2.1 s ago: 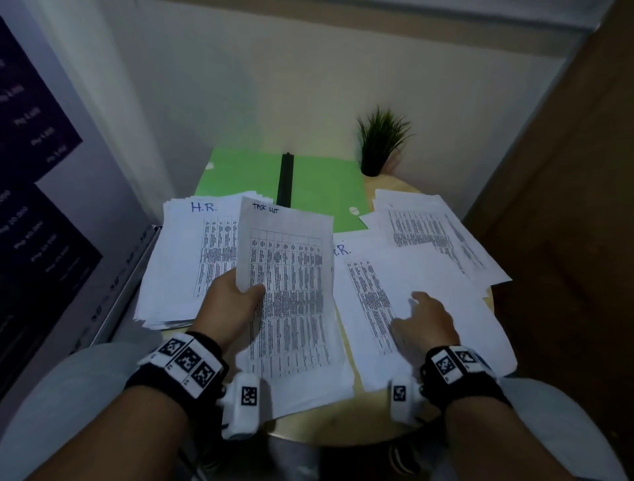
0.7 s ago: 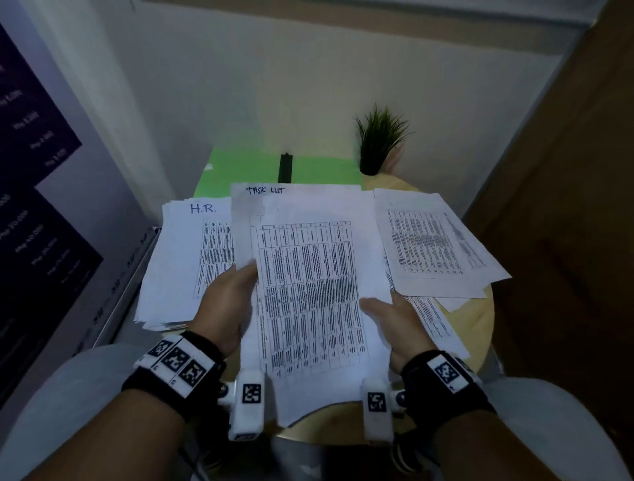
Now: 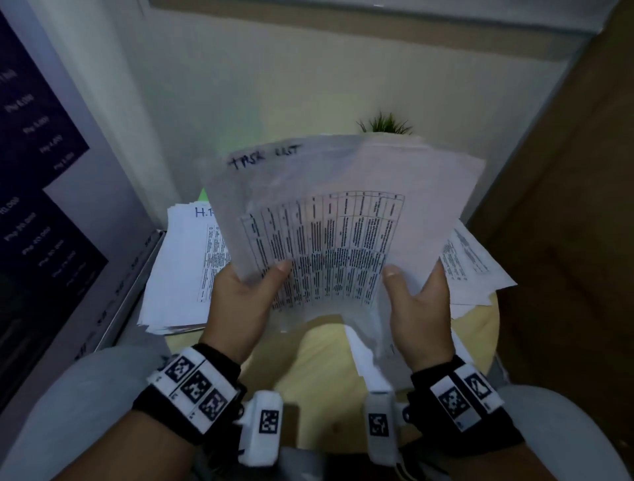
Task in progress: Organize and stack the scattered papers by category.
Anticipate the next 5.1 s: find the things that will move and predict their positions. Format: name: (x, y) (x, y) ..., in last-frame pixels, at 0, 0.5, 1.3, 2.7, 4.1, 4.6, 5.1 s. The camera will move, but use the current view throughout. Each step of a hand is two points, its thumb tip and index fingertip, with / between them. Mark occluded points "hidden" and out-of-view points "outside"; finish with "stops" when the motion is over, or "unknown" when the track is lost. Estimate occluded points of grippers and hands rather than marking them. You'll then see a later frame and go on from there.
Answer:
papers labeled Task List: (332, 238) (335, 283) (279, 235) (208, 257) stops
sheet labeled H.R.: (376, 359) (376, 359) (376, 359) (376, 359) (376, 359) (382, 304) (313, 296)
printed table sheet: (456, 268) (456, 268) (456, 268) (407, 233) (270, 302) (275, 306) hidden
left hand: (287, 263)/(284, 250) (282, 294)/(288, 274) (231, 274)/(230, 259) (289, 282)/(296, 281) (238, 286)/(248, 289) (247, 291)/(258, 292) (278, 281)/(293, 286)
right hand: (388, 267)/(407, 241) (379, 296)/(379, 288) (387, 304)/(389, 294) (412, 282)/(414, 281) (379, 375)/(384, 342) (392, 324)/(388, 342) (294, 342)/(286, 326)

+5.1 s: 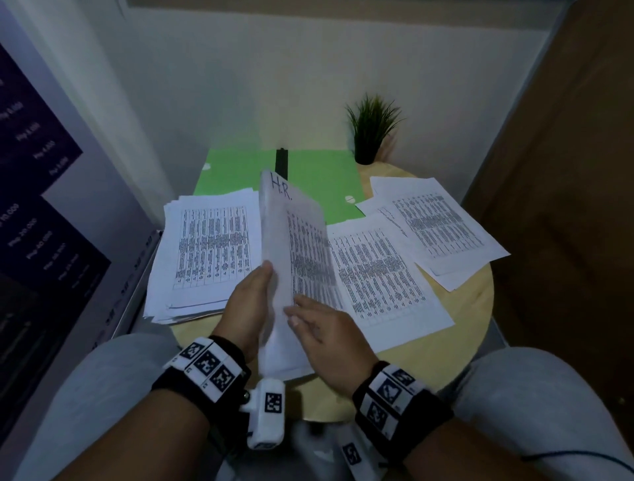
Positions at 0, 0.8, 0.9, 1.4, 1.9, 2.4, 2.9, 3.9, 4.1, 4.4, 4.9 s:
sheet labeled H.R.: (302, 268) (293, 282) (269, 276) (281, 283) hidden hidden hidden hidden hidden hidden hidden
printed table sheet: (378, 276) (378, 276) (378, 276) (362, 258) (302, 254) (325, 273) (319, 269) (333, 245) (332, 244) (310, 240) (216, 242)
left hand: (273, 262)/(288, 267) (262, 281)/(260, 275) (248, 277)/(247, 268) (253, 285)/(261, 267) (280, 282)/(287, 269) (284, 284)/(278, 271) (272, 273)/(271, 251) (282, 270)/(273, 251) (280, 282)/(281, 264) (256, 288)/(263, 277) (161, 266)/(167, 254)
right hand: (292, 317)/(283, 304) (350, 316)/(364, 291) (348, 343)/(368, 296) (371, 283)/(365, 271) (295, 309)/(298, 285) (368, 276)/(362, 258) (361, 284)/(353, 266) (369, 280)/(377, 252) (362, 295)/(365, 272) (365, 318)/(360, 313) (363, 326)/(352, 328)

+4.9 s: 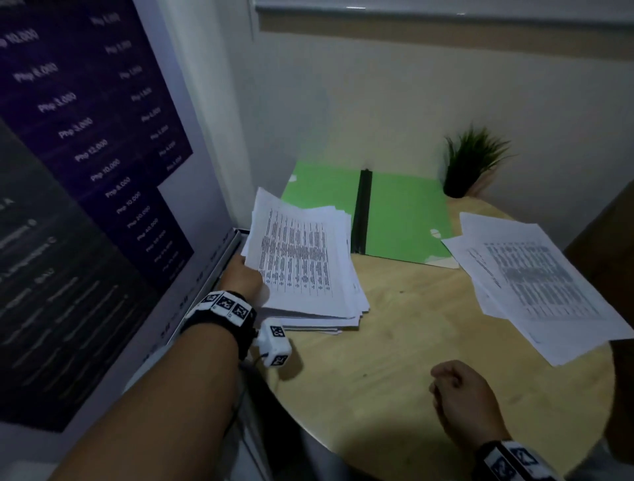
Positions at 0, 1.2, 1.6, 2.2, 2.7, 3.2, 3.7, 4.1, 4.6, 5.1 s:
printed table sheet: (540, 282) (540, 282) (540, 282) (540, 282) (526, 283) (418, 244) (372, 266) (360, 274) (393, 287) hidden
printed table sheet: hidden hidden hidden hidden hidden (515, 285) (515, 285) (517, 291) (477, 242) (412, 262)
right hand: (441, 382)/(430, 382) (523, 317)/(543, 306) (535, 330)/(539, 334) (492, 321)/(529, 295) (521, 319)/(503, 302) (440, 320)/(422, 291) (460, 334)/(476, 331) (502, 347)/(495, 339) (478, 309)/(461, 293) (404, 325)/(402, 306)

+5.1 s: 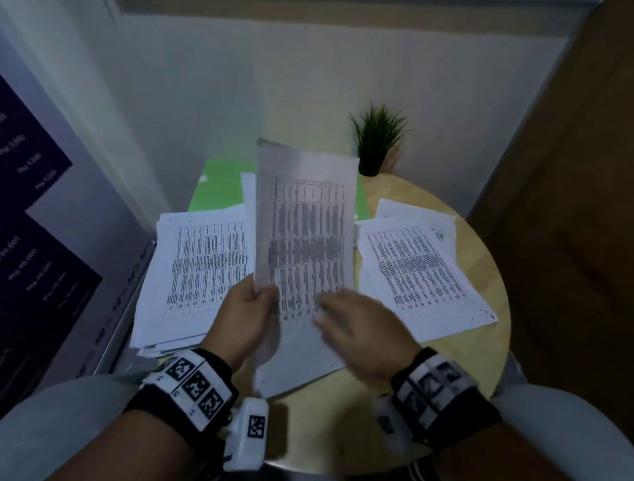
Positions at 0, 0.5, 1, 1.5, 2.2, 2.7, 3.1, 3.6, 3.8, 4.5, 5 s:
printed table sheet: (305, 253) (291, 257) (291, 271) hidden hidden hidden hidden hidden hidden hidden hidden
printed table sheet: (416, 270) (416, 269) (396, 240) (306, 258) (262, 254) (262, 260) hidden hidden hidden hidden hidden
printed table sheet: (426, 216) (426, 216) (426, 216) (426, 216) (385, 285) (384, 284) (304, 250) (348, 260) (337, 254) (347, 269) (216, 235)
left hand: (274, 286)/(281, 299) (261, 281)/(264, 294) (264, 287)/(268, 295) (284, 290)/(290, 304) (248, 280)/(255, 291) (248, 285)/(257, 295) (264, 255)/(295, 272) (290, 292)/(288, 298) (275, 273)/(281, 276) (289, 291)/(290, 268) (162, 256)/(168, 240)
right hand: (312, 318)/(314, 296) (405, 327)/(410, 305) (417, 276)/(410, 263) (285, 344)/(287, 313) (362, 347)/(405, 316) (399, 328)/(393, 331) (291, 338)/(289, 297) (370, 280)/(382, 266) (381, 269)/(377, 255) (382, 311)/(387, 284) (361, 335)/(358, 336)

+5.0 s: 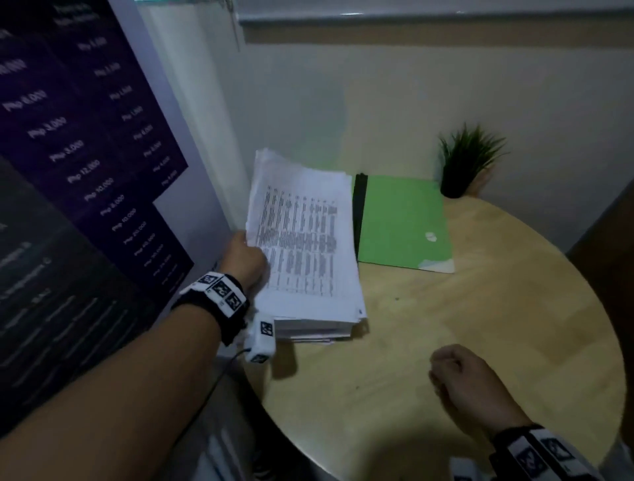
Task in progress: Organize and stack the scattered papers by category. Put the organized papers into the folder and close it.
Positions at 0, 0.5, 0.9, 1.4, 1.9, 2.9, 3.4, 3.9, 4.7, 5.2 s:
thick stack of printed papers: (307, 273) (307, 273) (282, 274) (279, 273) (286, 262) (431, 287) (427, 276) (433, 286) (415, 316) (432, 287)
printed table sheet: (302, 241) (287, 278) (286, 278) (291, 277) (296, 263) hidden hidden hidden hidden hidden
left hand: (255, 254)/(261, 240) (272, 293)/(255, 303) (267, 292)/(251, 298) (283, 292)/(261, 296) (277, 277)/(270, 270) (361, 301)/(344, 265) (353, 271)/(349, 242) (357, 280)/(360, 255) (348, 280)/(379, 264) (324, 266)/(307, 241)
right hand: (434, 365)/(431, 365) (433, 379)/(430, 379) (428, 373)/(425, 373) (422, 375)/(414, 374) (428, 356)/(422, 349) (468, 314)/(514, 277) (471, 294)/(475, 267) (479, 299)/(483, 277) (490, 298)/(543, 211) (543, 286)/(544, 267)

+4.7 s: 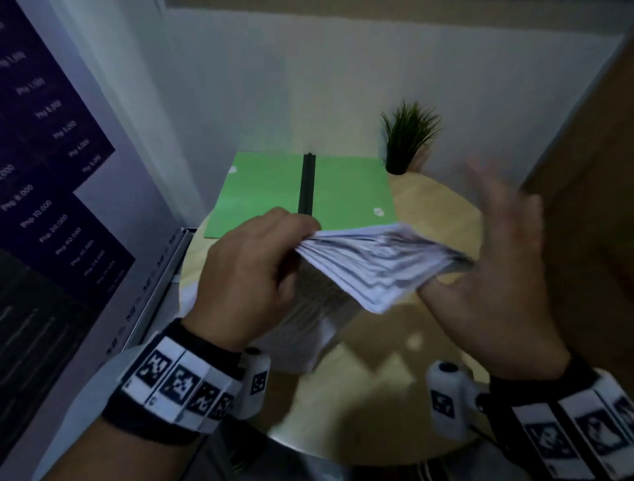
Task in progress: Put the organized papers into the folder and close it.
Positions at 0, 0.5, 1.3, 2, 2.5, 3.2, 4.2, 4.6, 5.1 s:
thick stack of printed papers: (347, 283) (362, 253) (349, 272) (349, 290) (357, 239) (349, 251) (352, 246) (349, 282) (368, 221)
left hand: (286, 255)/(315, 237) (264, 245)/(246, 220) (266, 271)/(268, 249) (311, 274)/(329, 257) (296, 225)/(280, 195) (282, 241)/(284, 199) (288, 248)/(287, 219) (313, 260)/(325, 243) (250, 219)/(248, 196)
right hand: (420, 260)/(458, 173) (465, 245)/(464, 228) (436, 289)/(442, 258) (391, 289)/(360, 239) (442, 228)/(437, 240) (400, 256)/(391, 251) (385, 260)/(429, 219) (414, 269)/(376, 236) (474, 219)/(473, 210)

